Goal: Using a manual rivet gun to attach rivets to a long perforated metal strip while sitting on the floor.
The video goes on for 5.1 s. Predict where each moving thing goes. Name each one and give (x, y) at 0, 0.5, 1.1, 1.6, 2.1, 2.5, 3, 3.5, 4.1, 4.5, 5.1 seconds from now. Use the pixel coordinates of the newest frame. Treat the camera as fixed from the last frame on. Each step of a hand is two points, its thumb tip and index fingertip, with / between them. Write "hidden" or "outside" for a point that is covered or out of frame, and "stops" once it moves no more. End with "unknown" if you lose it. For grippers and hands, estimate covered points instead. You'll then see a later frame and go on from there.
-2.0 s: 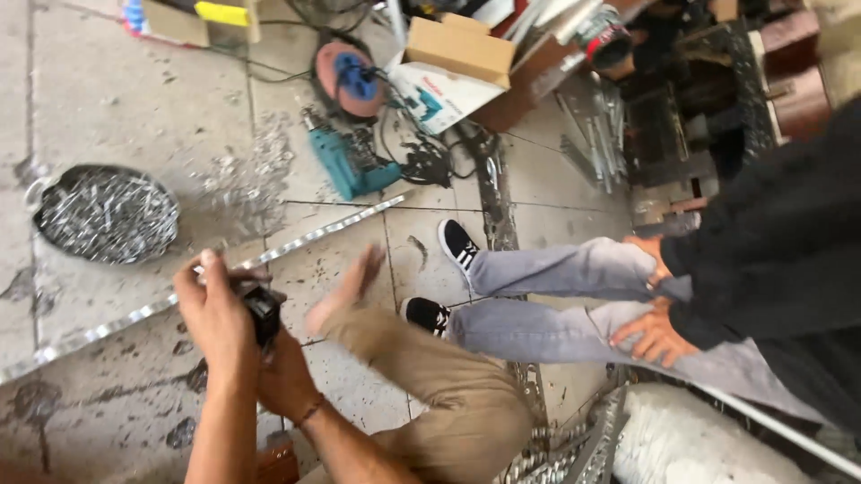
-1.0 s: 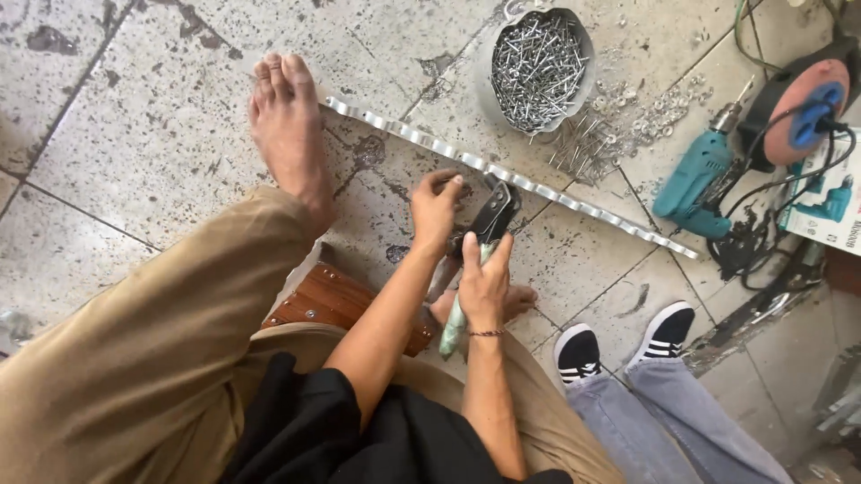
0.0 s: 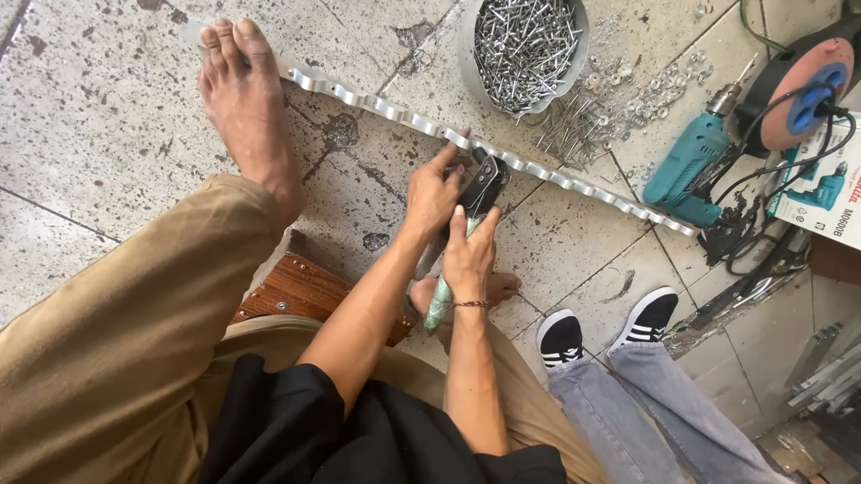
black hand rivet gun with green grip: (476, 199) (489, 198) (491, 220) (495, 205) (490, 202) (483, 215) (492, 200) (572, 224) (592, 376) (591, 382) (580, 279)
left hand: (460, 178)/(462, 142) (463, 179)/(477, 135) (529, 180)/(510, 183) (551, 143)/(519, 182) (548, 156)/(507, 174) (536, 153)/(497, 178) (543, 152)/(499, 161) (623, 181)/(571, 203) (557, 85)/(543, 81) (564, 68)/(557, 78) (576, 198)/(603, 199)
right hand: (463, 206)/(496, 209) (468, 199)/(505, 202) (469, 241)/(490, 230) (473, 256)/(475, 269) (465, 258)/(472, 272) (456, 258)/(464, 264) (459, 264)/(468, 278) (514, 292)/(523, 277) (555, 365)/(530, 388) (572, 402)/(581, 344) (596, 299)/(535, 277)

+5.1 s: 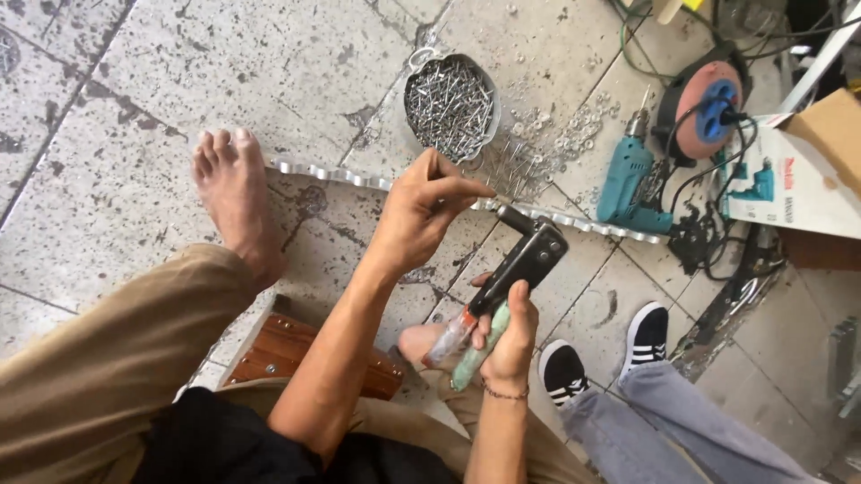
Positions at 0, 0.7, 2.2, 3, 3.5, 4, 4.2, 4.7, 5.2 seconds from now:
black hand rivet gun with green grip: (513, 273) (504, 283) (410, 236) (422, 242) (436, 251) (433, 246) (428, 242) (425, 241) (452, 243)
left hand: (474, 196)/(492, 192) (472, 207)/(486, 217) (432, 203)/(427, 213) (422, 191)/(423, 218) (435, 196)/(435, 219) (433, 192)/(427, 209) (438, 187)/(435, 211) (438, 189)/(432, 211) (455, 179)/(461, 220)
right hand: (527, 286)/(478, 280) (515, 290)/(469, 294) (394, 260)/(407, 240) (414, 297)/(419, 293) (420, 292)/(437, 290) (425, 297)/(431, 307) (415, 275)/(428, 276) (406, 302)/(406, 304) (426, 299)/(432, 297)

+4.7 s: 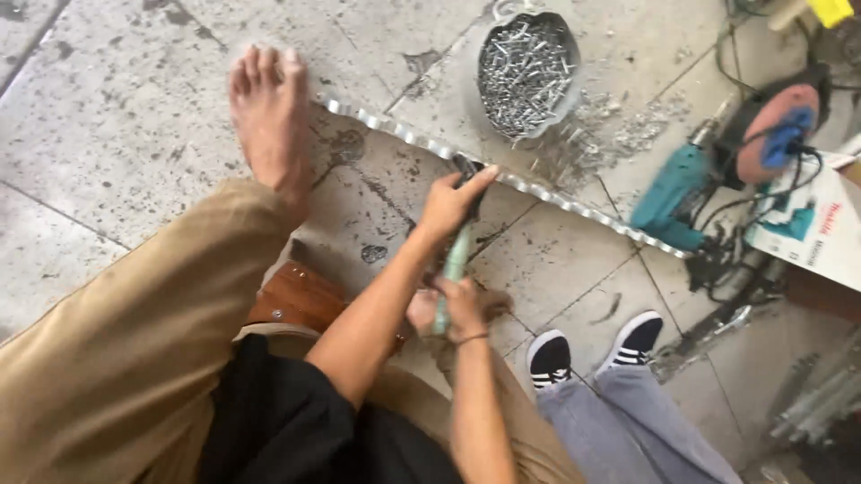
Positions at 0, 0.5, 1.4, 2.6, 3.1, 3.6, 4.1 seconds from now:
black hand rivet gun with green grip: (464, 222) (497, 232) (643, 466) (548, 275) (560, 288) (554, 301) (441, 199)
silver blind rivet: hidden hidden hidden (566, 192) (584, 220) hidden hidden
left hand: (499, 173)/(479, 191) (530, 172)/(517, 213) (554, 110)/(523, 114) (551, 173)/(557, 155) (584, 206)/(583, 174) (597, 226)/(583, 206) (418, 175)/(395, 154)
right hand: (430, 279)/(428, 280) (451, 280)/(455, 277) outside/(562, 475) (546, 305)/(486, 292) (528, 309)/(495, 289) (493, 313)/(522, 286) (409, 241)/(427, 235)

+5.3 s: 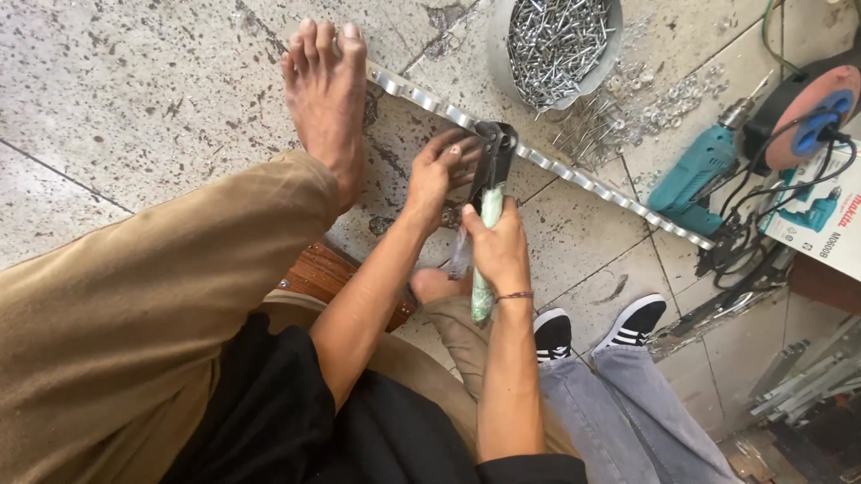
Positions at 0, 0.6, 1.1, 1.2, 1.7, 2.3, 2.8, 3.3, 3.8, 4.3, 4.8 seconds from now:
black hand rivet gun with green grip: (490, 177) (494, 193) (484, 200) (491, 191) (482, 199) (484, 192) (471, 194) (584, 251) (601, 432) (637, 339) (583, 285)
left hand: (457, 150)/(457, 130) (534, 153)/(523, 175) (532, 145)/(498, 163) (540, 148)/(496, 163) (516, 145)/(501, 163) (526, 147)/(503, 172) (509, 140)/(496, 166) (635, 207)/(592, 234) (564, 89)/(561, 76) (598, 106)/(597, 107) (614, 221)/(618, 204)
right hand: (457, 206)/(478, 204) (468, 223)/(486, 205) (455, 237)/(469, 241) (447, 235)/(467, 245) (457, 240)/(466, 235) (454, 256)/(459, 254) (433, 244)/(445, 242) (522, 323)/(521, 308) (574, 424)/(543, 421) (593, 338)/(574, 319) (572, 304)/(518, 289)

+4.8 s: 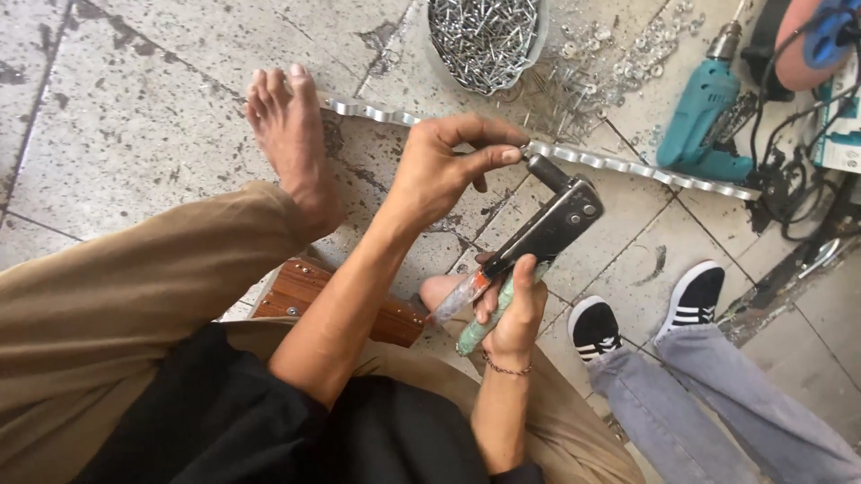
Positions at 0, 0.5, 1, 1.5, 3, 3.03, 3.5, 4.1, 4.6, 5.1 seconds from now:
black hand rivet gun with green grip: (538, 238) (546, 241) (549, 258) (504, 256) (395, 161) (396, 159) (400, 164) (407, 160) (398, 172) (410, 179)
silver blind rivet: (523, 152) (520, 170) (515, 192) hidden hidden hidden hidden hidden hidden hidden
left hand: (519, 155)/(522, 139) (511, 169)/(514, 164) (508, 186)/(513, 176) (525, 155)/(518, 151) (400, 112)/(405, 125) (407, 113)/(411, 128) (406, 106)/(406, 125) (407, 105)/(406, 122) (406, 107)/(414, 139) (315, 99)/(297, 72)
right hand: (528, 258)/(477, 257) (551, 267)/(491, 273) (539, 280)/(495, 290) (481, 298)/(506, 282) (369, 190)/(401, 172) (368, 193)/(401, 174) (395, 236)/(407, 241) (397, 234)/(418, 217) (378, 228)/(408, 235) (394, 237)/(405, 250)

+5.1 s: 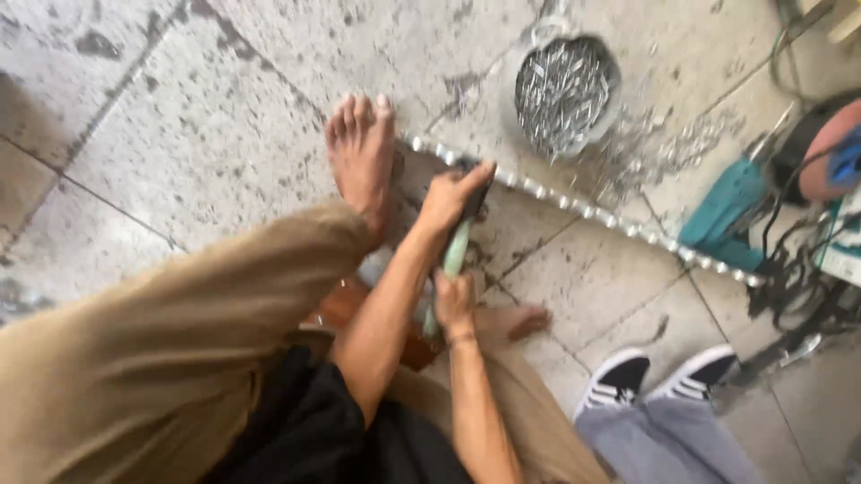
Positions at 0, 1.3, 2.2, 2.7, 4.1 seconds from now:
black hand rivet gun with green grip: (465, 218) (674, 441) (626, 321) (629, 333) (558, 283)
silver blind rivet: hidden hidden (669, 255) (657, 275) hidden
left hand: (396, 130)/(392, 106) (586, 102)/(575, 103) (667, 239)/(663, 199) (650, 276)/(654, 267) (530, 194)/(561, 205)
right hand: (435, 267)/(438, 279) (658, 475)/(632, 436) (638, 333)/(574, 305) (646, 344)/(579, 320) (520, 305)/(538, 276)

